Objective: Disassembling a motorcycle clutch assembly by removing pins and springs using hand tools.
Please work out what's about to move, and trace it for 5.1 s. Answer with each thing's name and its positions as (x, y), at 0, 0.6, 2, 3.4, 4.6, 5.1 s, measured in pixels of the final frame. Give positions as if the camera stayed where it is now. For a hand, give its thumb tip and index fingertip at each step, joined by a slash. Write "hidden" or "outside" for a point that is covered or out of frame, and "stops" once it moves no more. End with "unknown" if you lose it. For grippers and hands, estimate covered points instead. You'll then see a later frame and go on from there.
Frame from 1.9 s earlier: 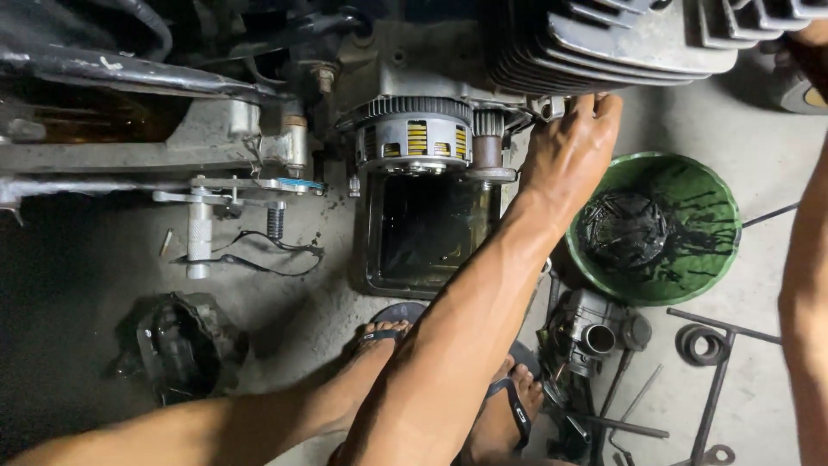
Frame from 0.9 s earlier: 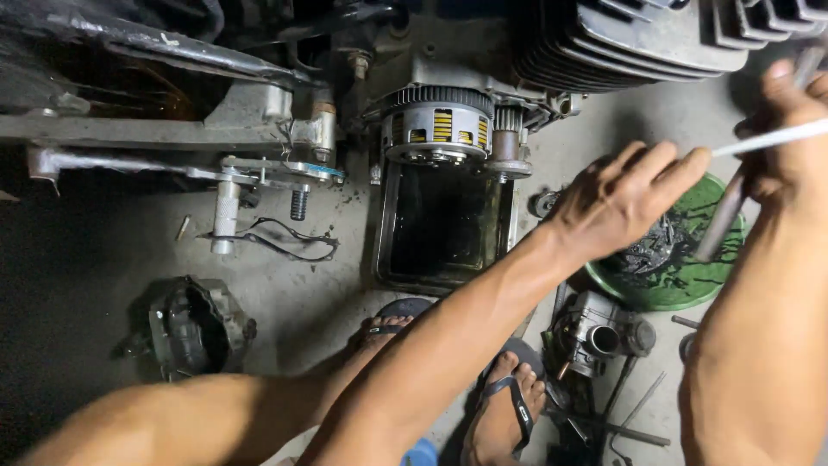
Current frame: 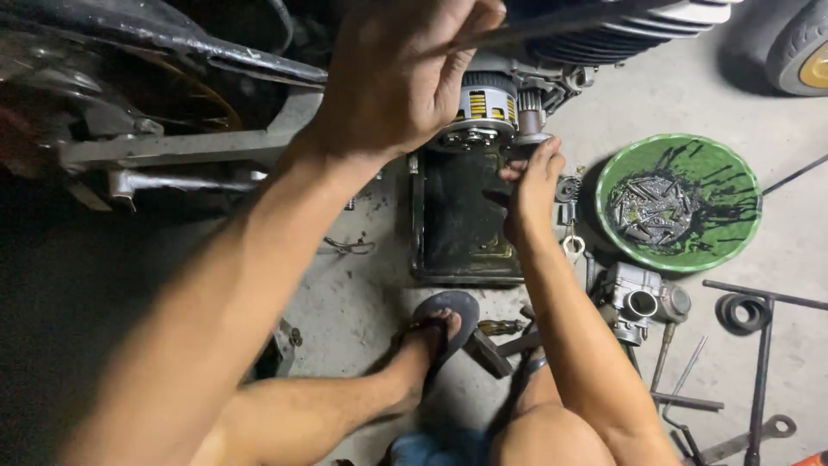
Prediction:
long steel screwdriver shaft: (498, 36) (221, 211) (279, 203) (340, 182) (494, 49) (515, 60)
hammer with dark handle: (520, 346) (520, 346) (520, 346) (520, 346) (551, 337) (550, 339)
left hand: (484, 19)/(492, 5) (267, 159)/(282, 131) (310, 163)/(348, 142) (360, 159)/(393, 142) (503, 60)/(510, 56) (524, 57)/(514, 55)
right hand: (557, 144)/(537, 145) (558, 123)/(579, 112) (543, 116)/(528, 149) (543, 118)/(503, 145) (516, 351)/(512, 347) (518, 352)/(511, 346)

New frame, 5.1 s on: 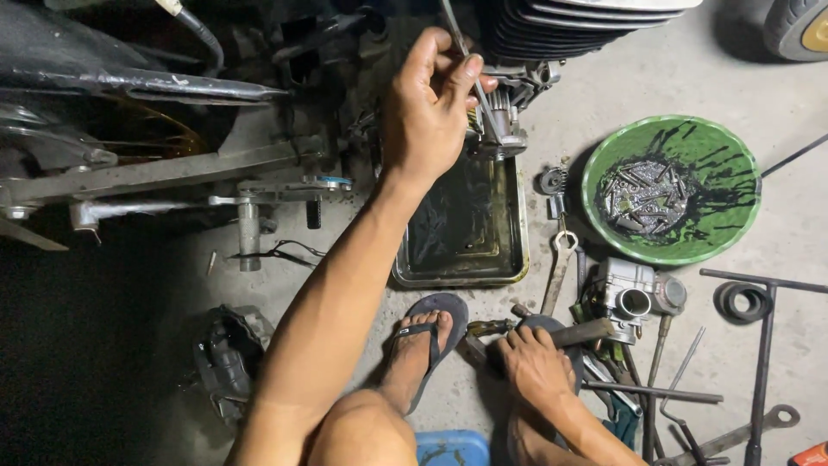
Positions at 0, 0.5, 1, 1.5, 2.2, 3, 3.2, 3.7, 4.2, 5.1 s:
long steel screwdriver shaft: (470, 67) (468, 57) (471, 69) (637, 174) (612, 112) (613, 104) (612, 101) (611, 105) stops
hammer with dark handle: (543, 342) (549, 351) (534, 343) (642, 296) (666, 272) (757, 106) (745, 104) (748, 104) (738, 109) (730, 99)
left hand: (479, 63)/(468, 62) (482, 48)/(471, 46) (479, 58)/(466, 67) (615, 150)/(642, 163) (602, 125)/(611, 103) (586, 126)/(608, 93) (585, 125)/(609, 90) (592, 126)/(609, 92) (596, 124)/(604, 93) (598, 128)/(609, 95)
right hand: (512, 355)/(505, 348) (517, 357)/(512, 352) (506, 341)/(524, 329) (642, 269)/(647, 283) (673, 244)/(677, 245) (742, 67)/(733, 82) (722, 78)/(712, 84) (736, 82)/(731, 89) (718, 82)/(719, 91) (713, 80)/(715, 91)

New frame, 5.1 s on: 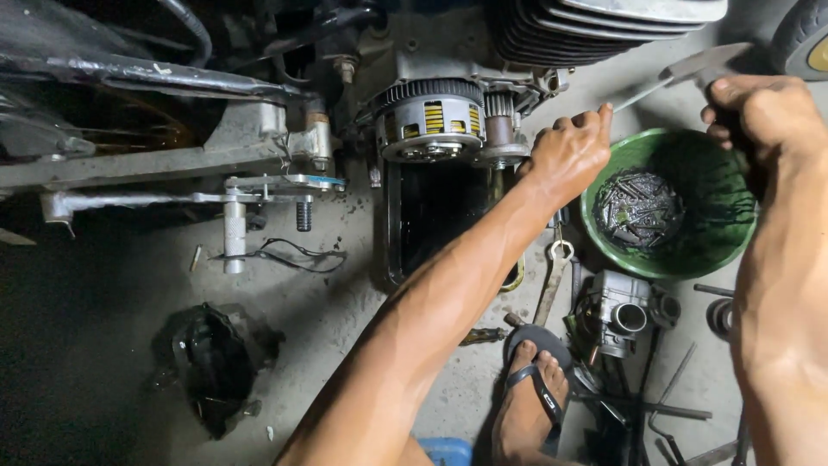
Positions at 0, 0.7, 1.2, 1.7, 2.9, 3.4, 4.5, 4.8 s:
long steel screwdriver shaft: (605, 113) (591, 115) (588, 108) stops
hammer with dark handle: (732, 110) (741, 114) (723, 114) (702, 105) (719, 101) (718, 103) (717, 99) (727, 96)
left hand: (594, 134)/(607, 101) (565, 136)/(573, 118) (566, 131)/(567, 109) (568, 134)/(568, 109) (571, 141)/(579, 113) (577, 139)/(578, 121) (580, 138)/(580, 118) (574, 138)/(578, 113)
right hand: (712, 89)/(714, 101) (732, 79)/(717, 84) (708, 79)/(703, 95) (680, 77)/(676, 85) (709, 79)/(710, 88) (712, 72)/(705, 78) (699, 78)/(697, 87) (715, 71)/(709, 75)

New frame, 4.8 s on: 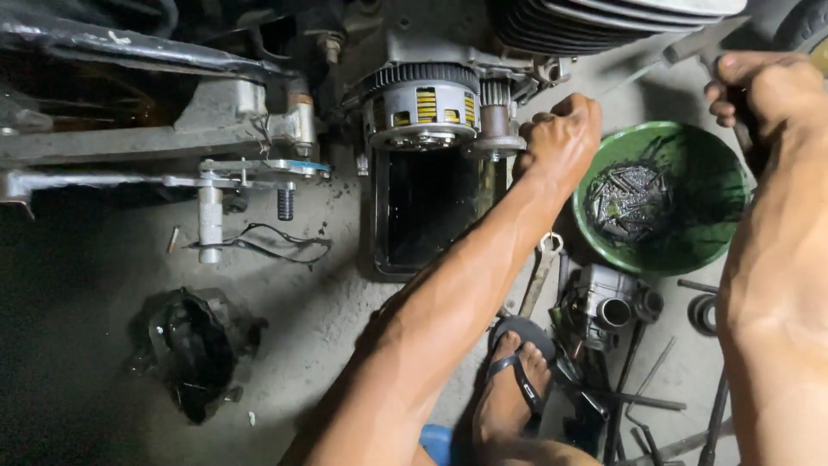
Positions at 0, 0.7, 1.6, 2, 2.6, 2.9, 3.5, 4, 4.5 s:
long steel screwdriver shaft: (595, 98) (599, 104) (544, 291) (424, 352) (434, 340) stops
hammer with dark handle: (735, 97) (739, 98) (625, 309) (481, 393) (500, 396) stops
left hand: (574, 130)/(580, 105) (573, 137)/(584, 107) (484, 281)/(513, 276) (417, 325)/(416, 323) (454, 229)/(453, 230) (462, 177)/(465, 173) (488, 147)/(487, 146) (479, 144)/(476, 151) (486, 145)/(481, 161)
right hand: (723, 68)/(716, 73) (734, 56)/(722, 65) (613, 266)/(615, 258) (486, 370)/(494, 354) (460, 234)/(461, 241) (465, 231)/(461, 232) (522, 174)/(530, 160) (528, 150)/(547, 140) (534, 148)/(555, 142)

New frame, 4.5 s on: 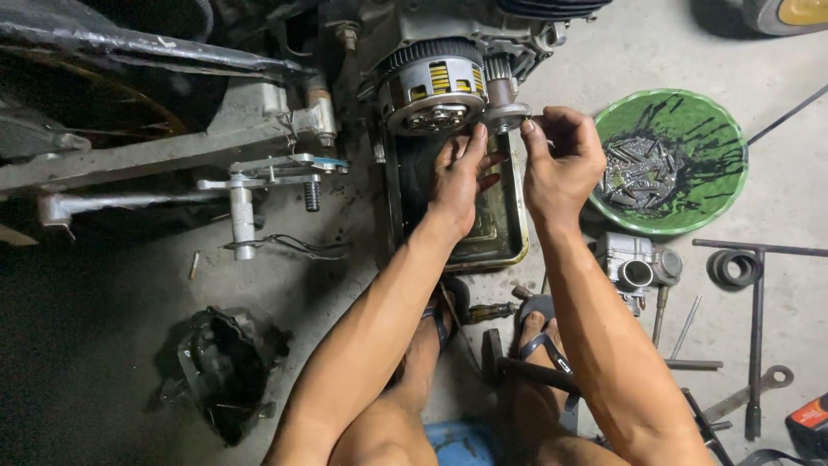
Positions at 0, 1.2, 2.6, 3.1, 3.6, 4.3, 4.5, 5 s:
left hand: (487, 124)/(484, 142) (488, 134)/(482, 144) (493, 128)/(487, 142) (492, 129)/(488, 139) (492, 130)/(486, 142) (457, 285)/(455, 281) (464, 287)/(462, 284) (451, 291)/(450, 291)
right hand: (532, 119)/(552, 109) (533, 119)/(523, 129) (528, 118)/(520, 120) (525, 120)/(531, 124) (527, 119)/(522, 127) (527, 122)/(517, 125) (527, 122)/(515, 125) (531, 126)/(512, 132)

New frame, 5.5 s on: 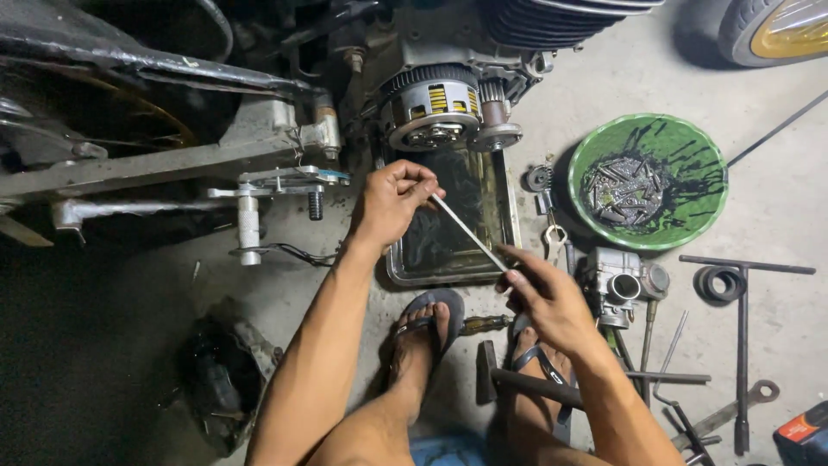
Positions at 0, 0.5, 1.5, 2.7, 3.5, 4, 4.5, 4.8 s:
long steel screwdriver shaft: (468, 233) (546, 261) (539, 214) (545, 227) (549, 224) (544, 221) (545, 224) (551, 240)
left hand: (436, 182)/(435, 173) (457, 280)/(460, 280) (522, 160)/(521, 139) (528, 154)/(541, 152) (538, 149)/(529, 147) (528, 148)/(539, 146) (535, 145)/(532, 145) (539, 141)/(533, 143)
right hand: (503, 272)/(496, 245) (618, 235)/(611, 222) (544, 245)/(541, 232) (541, 214)/(529, 221) (540, 208)/(525, 218) (532, 205)/(529, 212) (540, 194)/(524, 205) (540, 191)/(529, 199)

